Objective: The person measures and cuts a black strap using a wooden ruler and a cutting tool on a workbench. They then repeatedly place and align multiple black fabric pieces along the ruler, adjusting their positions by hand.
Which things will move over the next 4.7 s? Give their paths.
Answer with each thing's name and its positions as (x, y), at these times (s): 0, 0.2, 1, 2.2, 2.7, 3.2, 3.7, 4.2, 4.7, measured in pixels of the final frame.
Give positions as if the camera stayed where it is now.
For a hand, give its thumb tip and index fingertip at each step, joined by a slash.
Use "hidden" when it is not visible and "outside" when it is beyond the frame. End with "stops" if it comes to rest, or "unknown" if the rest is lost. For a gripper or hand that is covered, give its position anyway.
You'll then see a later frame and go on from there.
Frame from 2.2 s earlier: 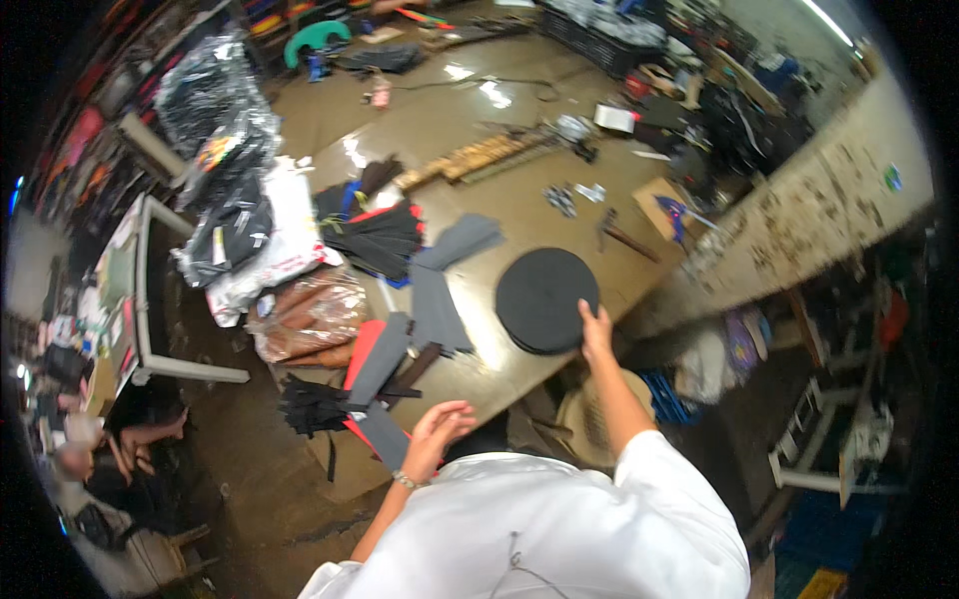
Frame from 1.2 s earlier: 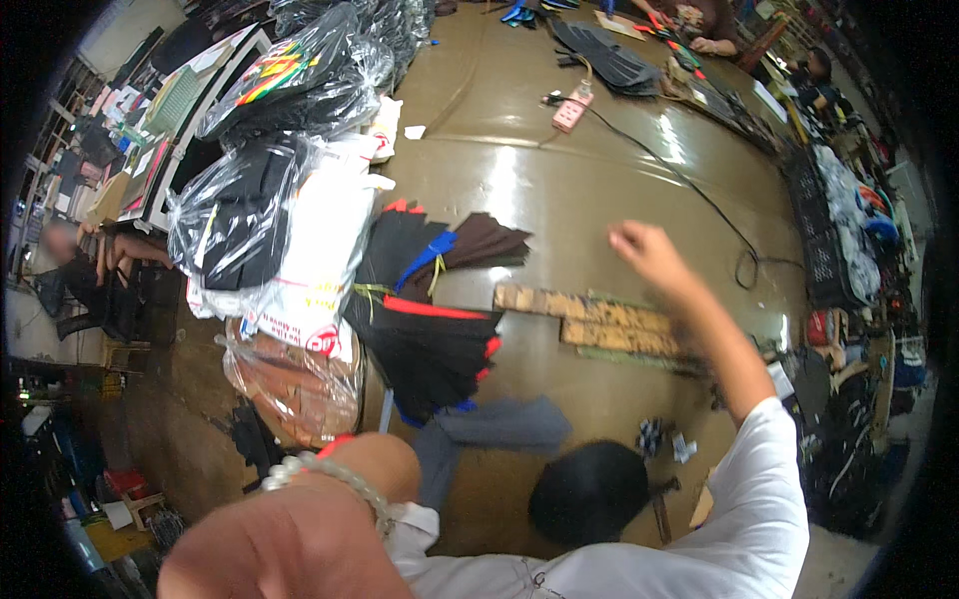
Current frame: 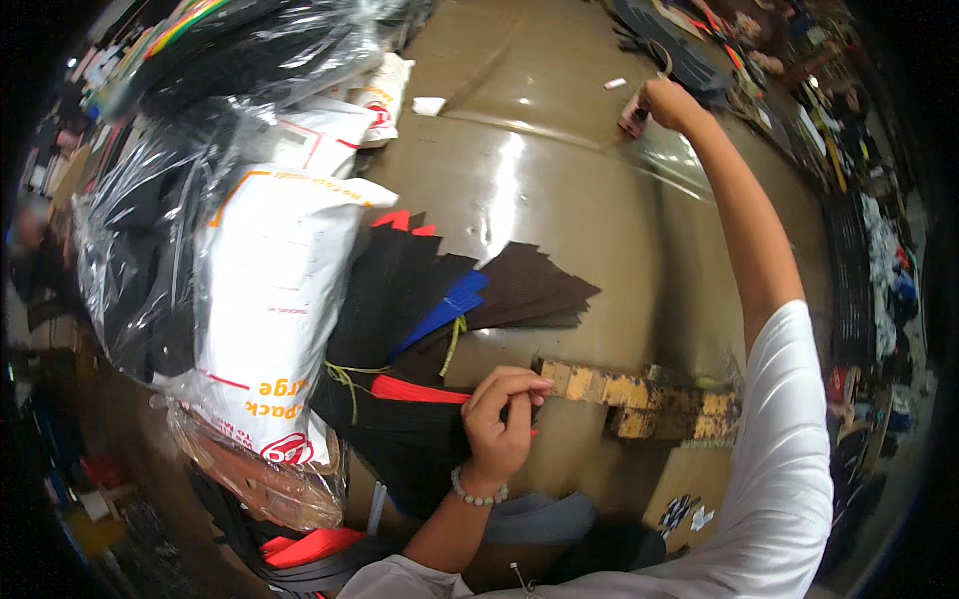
black webbing roll: (611, 554) (611, 554) (611, 554) (611, 554) (611, 554) (611, 554) (611, 554) (604, 570) outside
left hand: (523, 384)/(544, 383) (548, 389)/(568, 386) outside outside (494, 583)/(493, 573) (503, 576)/(502, 560) outside (560, 598)/(549, 579) outside
right hand: (648, 106)/(648, 106) (643, 112)/(640, 95) outside (586, 596)/(589, 593) (500, 532)/(505, 520) (550, 587)/(545, 576) outside/(589, 598) (613, 584)/(614, 574) outside

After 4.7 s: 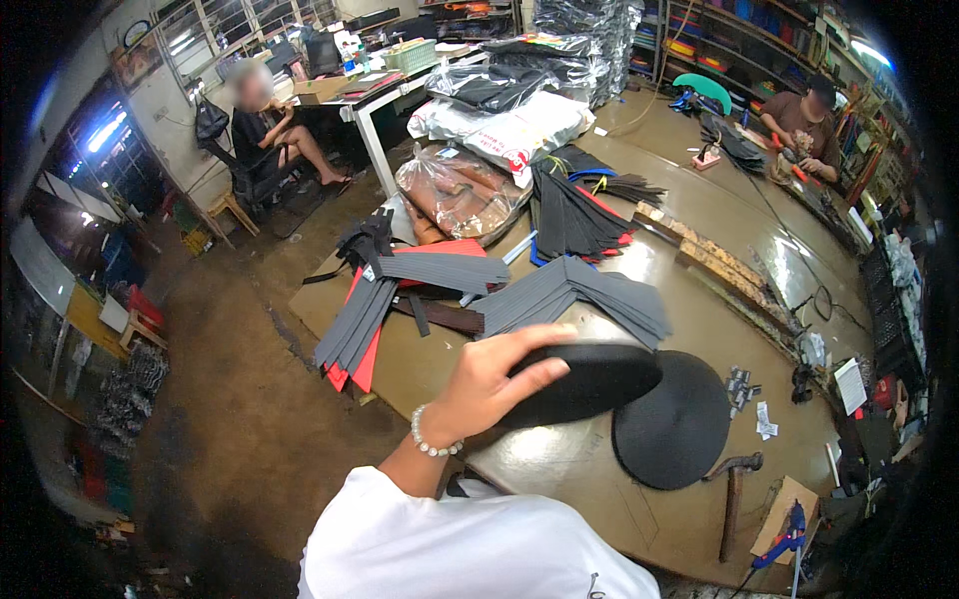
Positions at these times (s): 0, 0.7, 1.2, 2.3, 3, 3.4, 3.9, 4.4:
black webbing roll: (572, 382) (597, 326) (709, 197) (717, 189) stops
black webbing roll with loose end: (671, 421) (671, 421) (671, 421) (668, 420) (628, 436) stops
left hand: (558, 363)/(560, 330) (562, 260)/(554, 259) (697, 206)/(687, 196) (625, 424)/(616, 381) (631, 256)/(631, 229) (642, 269)/(641, 237) (640, 263)/(638, 234) (673, 298)/(674, 277)
right hand: (638, 563)/(637, 556) (654, 461)/(674, 433) (659, 461)/(670, 436) (707, 430)/(724, 435) (709, 295)/(731, 267) (707, 291)/(726, 257) (702, 290)/(722, 256) (711, 352)/(724, 333)

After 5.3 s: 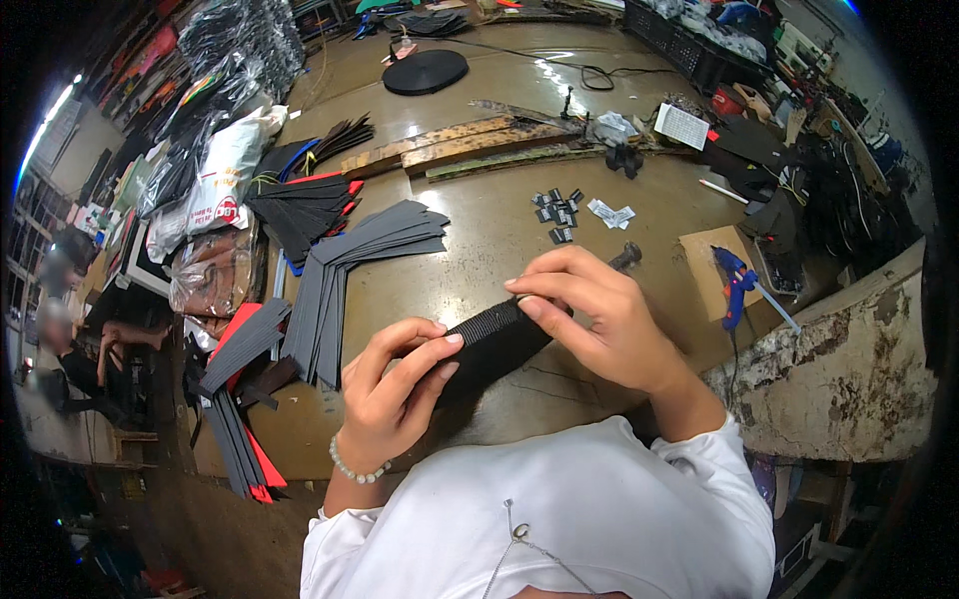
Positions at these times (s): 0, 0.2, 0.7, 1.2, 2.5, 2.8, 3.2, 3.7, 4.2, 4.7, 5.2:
black webbing roll with loose end: (487, 352) (493, 357) (502, 362) (476, 387) (490, 338) (504, 340) stops
left hand: (452, 359)/(454, 336) (466, 365)/(476, 340) (476, 385)/(509, 357) (458, 393)/(492, 367) (386, 267)/(381, 256) (535, 120)/(523, 117) (570, 105)/(565, 112) (564, 116)/(556, 127) (558, 113)/(553, 123) (657, 249)/(658, 240) (560, 534)/(586, 518)
right hand: (536, 310)/(523, 289) (543, 318)/(535, 303) (558, 330)/(549, 310) (570, 362)/(554, 340) (522, 277)/(532, 248) (562, 189)/(529, 172) (597, 101)/(600, 108) (579, 117)/(588, 118) (591, 102)/(602, 106) (637, 125)/(648, 154) (636, 193)/(648, 196)

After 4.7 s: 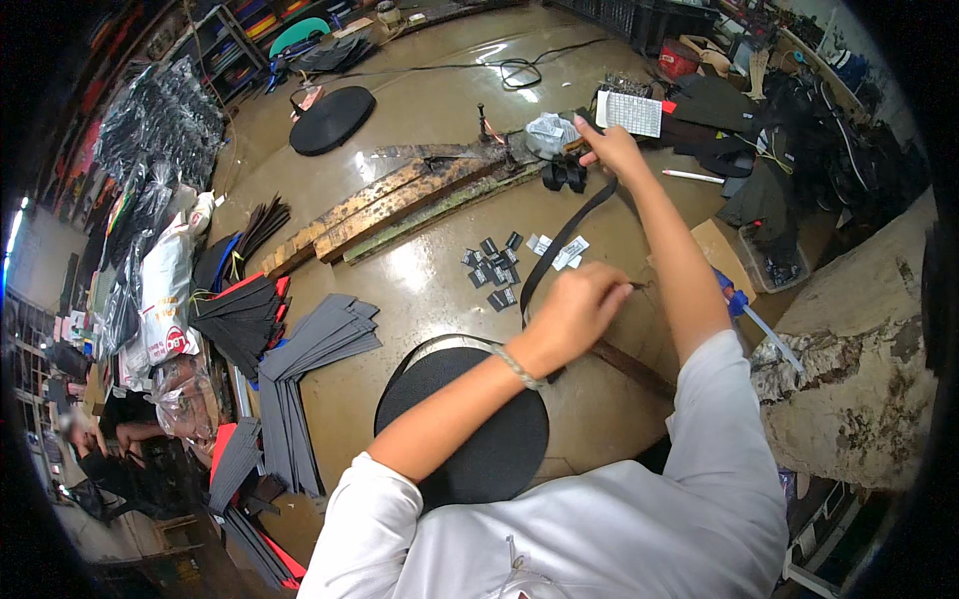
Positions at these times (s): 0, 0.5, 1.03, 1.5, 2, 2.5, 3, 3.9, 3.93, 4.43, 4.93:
left hand: (618, 295)/(618, 282) outside outside (396, 320)/(403, 319) (310, 251)/(317, 255) (305, 248)/(313, 256) (301, 250)/(309, 259) (304, 249)/(312, 254) (304, 250)/(312, 255) (299, 248)/(313, 261) (301, 245)/(308, 262)
right hand: (573, 124)/(596, 153) (585, 219)/(602, 213) (561, 144)/(585, 136) (471, 350)/(477, 355) (521, 153)/(531, 157) (484, 74)/(498, 76) (516, 126)/(534, 129) (485, 89)/(486, 86) (459, 97)/(458, 95) (307, 237)/(316, 237) (477, 187)/(488, 184)

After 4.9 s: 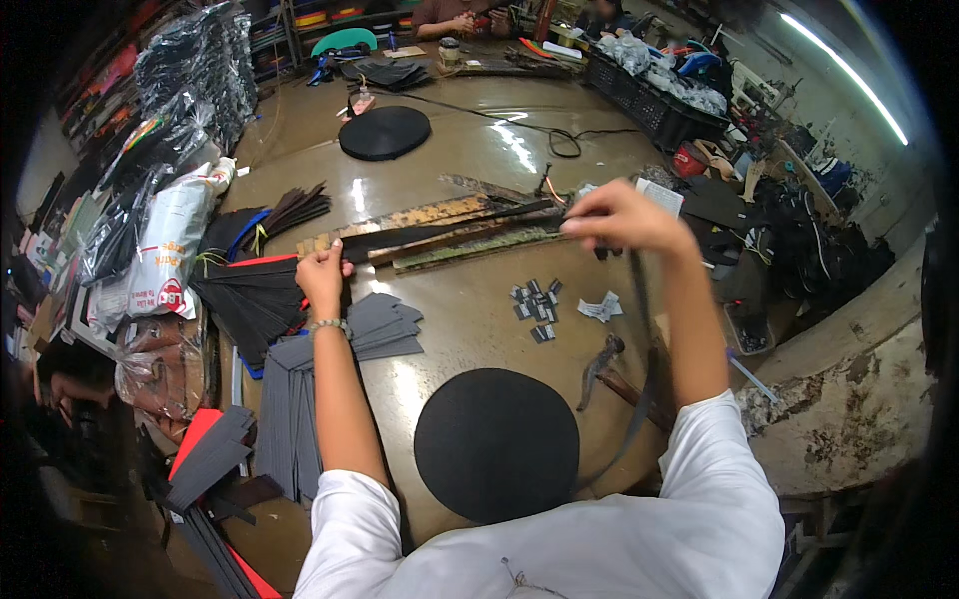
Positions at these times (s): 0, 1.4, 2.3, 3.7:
right hand: (570, 230)/(569, 231) (364, 221)/(374, 225) (567, 180)/(575, 188) (579, 366)/(572, 347)

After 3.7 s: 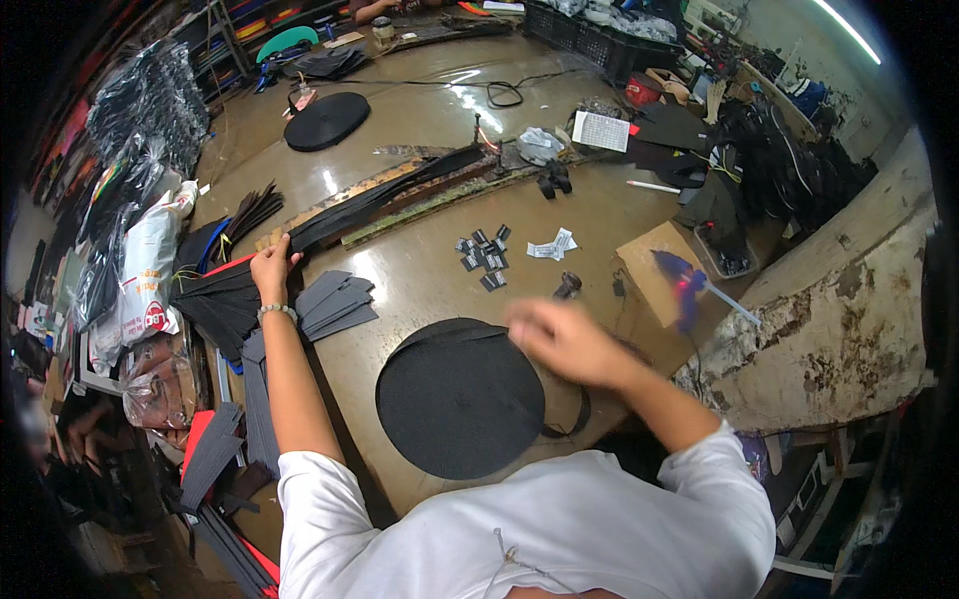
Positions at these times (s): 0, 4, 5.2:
bunch of cut black straps: (382, 196) (383, 199) (359, 211)

